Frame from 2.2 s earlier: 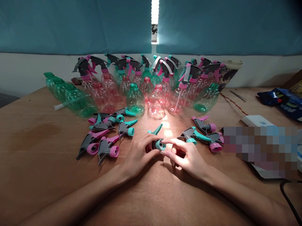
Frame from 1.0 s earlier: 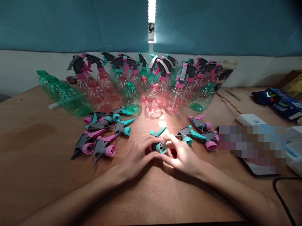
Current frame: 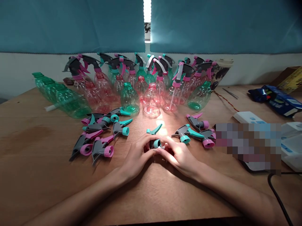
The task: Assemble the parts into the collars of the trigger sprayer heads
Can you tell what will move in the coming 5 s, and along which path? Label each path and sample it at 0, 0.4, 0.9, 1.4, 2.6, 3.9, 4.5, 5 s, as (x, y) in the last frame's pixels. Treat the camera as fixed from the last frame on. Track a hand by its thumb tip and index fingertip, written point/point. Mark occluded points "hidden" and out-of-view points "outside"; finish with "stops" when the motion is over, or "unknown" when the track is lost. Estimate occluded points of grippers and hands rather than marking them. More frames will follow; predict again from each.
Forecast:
teal and grey trigger sprayer head: (154, 141) (152, 139) (143, 131) (146, 132) (144, 131) (149, 139) (151, 141) (154, 142)
small white washer: (160, 145) (158, 143) (170, 115) (169, 114) (162, 132) (154, 138) (151, 140) (155, 142)
left hand: (160, 149)/(163, 140) (158, 146)/(159, 138) (150, 137)/(148, 131) (152, 140)/(151, 132) (150, 137)/(147, 130) (154, 146)/(156, 140) (157, 148)/(158, 141) (159, 151)/(160, 140)
right hand: (158, 149)/(155, 144) (159, 147)/(160, 152) (160, 147)/(163, 150) (169, 116)/(170, 114) (161, 130)/(163, 131) (154, 138)/(156, 141) (152, 137)/(148, 143) (162, 139)/(156, 140)

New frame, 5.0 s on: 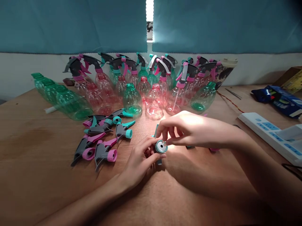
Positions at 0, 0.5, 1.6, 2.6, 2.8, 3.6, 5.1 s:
left hand: (164, 154)/(165, 143) (164, 153)/(165, 145) (162, 153)/(163, 154) (161, 151)/(164, 150) (160, 149)/(163, 148) (158, 150)/(161, 151) unknown
right hand: (170, 143)/(163, 144) (169, 147)/(158, 141) (168, 146)/(147, 131) (169, 142)/(156, 141) (164, 145)/(149, 136) (162, 147)/(158, 149) (197, 120)/(195, 112)

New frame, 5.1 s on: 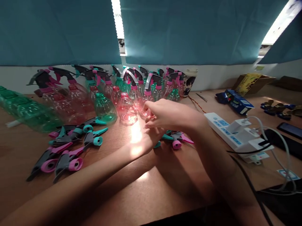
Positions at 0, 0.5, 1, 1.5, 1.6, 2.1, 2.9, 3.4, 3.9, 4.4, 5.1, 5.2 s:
teal and grey trigger sprayer head: (86, 126) (86, 126) (86, 126) (86, 126) (86, 126) (86, 126) (86, 126) (87, 131) (85, 120) (130, 146) (125, 143) (125, 143)
small white washer: hidden hidden hidden hidden hidden hidden hidden hidden (88, 121) (106, 131) (129, 144) (128, 144)
right hand: (149, 126)/(150, 119) (144, 134)/(145, 128) (149, 126)/(152, 120) (150, 135)/(151, 128) (153, 135)/(152, 129) (145, 134)/(148, 128) (137, 152)/(135, 141) (139, 152)/(130, 139) (139, 152)/(137, 137) (147, 142)/(146, 131) (137, 153)/(132, 145) (136, 156)/(133, 147)

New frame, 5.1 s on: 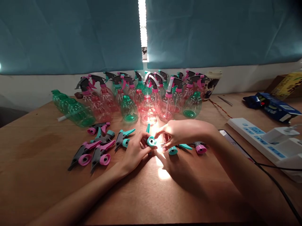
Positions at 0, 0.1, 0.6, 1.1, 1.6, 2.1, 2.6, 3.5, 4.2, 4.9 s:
right hand: (164, 149)/(156, 142) (162, 152)/(157, 144) (157, 152)/(150, 141) unknown

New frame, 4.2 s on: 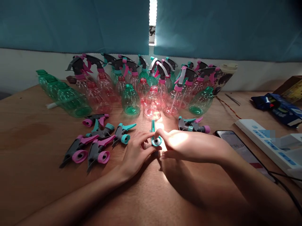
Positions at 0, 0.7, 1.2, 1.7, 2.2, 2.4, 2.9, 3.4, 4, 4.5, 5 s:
teal and grey trigger sprayer head: (155, 139) (157, 142) (158, 144) (160, 146) (151, 135) (156, 140) (159, 145) (162, 147) (163, 148) (163, 148) (160, 146)
small white washer: (157, 141) (159, 145) (161, 147) (164, 149) (170, 141) (172, 139) (171, 138) (166, 150) (166, 152) (166, 151) (166, 148)
left hand: (155, 146)/(159, 137) (157, 149)/(163, 141) (158, 151)/(166, 144) (161, 154)/(169, 147) (156, 145)/(158, 136) (160, 149)/(162, 140) (164, 155)/(167, 145) (166, 158)/(169, 148) (167, 160)/(169, 149) (166, 159)/(167, 147) (164, 155)/(165, 144)
right hand: (163, 155)/(160, 145) (157, 155)/(155, 145) (161, 149)/(157, 147) (165, 149)/(163, 153) (171, 140)/(174, 146) (173, 139)/(174, 142) (171, 141)/(167, 138) (166, 154)/(172, 148) (171, 146)/(174, 135) (172, 160)/(165, 141) (173, 154)/(164, 141)

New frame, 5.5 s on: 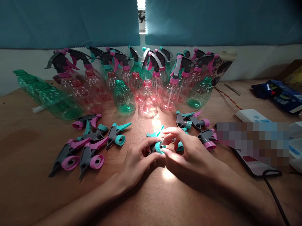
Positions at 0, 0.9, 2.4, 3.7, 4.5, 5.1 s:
teal and grey trigger sprayer head: (158, 144) (154, 142) (157, 144) (201, 131) (182, 117) (177, 122)
left hand: (163, 154)/(163, 144) (157, 151)/(160, 140) (162, 154)/(164, 144) (200, 136)/(207, 133) (190, 134)/(186, 133) (156, 143)/(156, 139)
right hand: (170, 150)/(161, 135) (164, 147)/(166, 133) (163, 152)/(160, 148) (233, 95)/(222, 100) (189, 109)/(187, 116) (178, 121)/(180, 125)

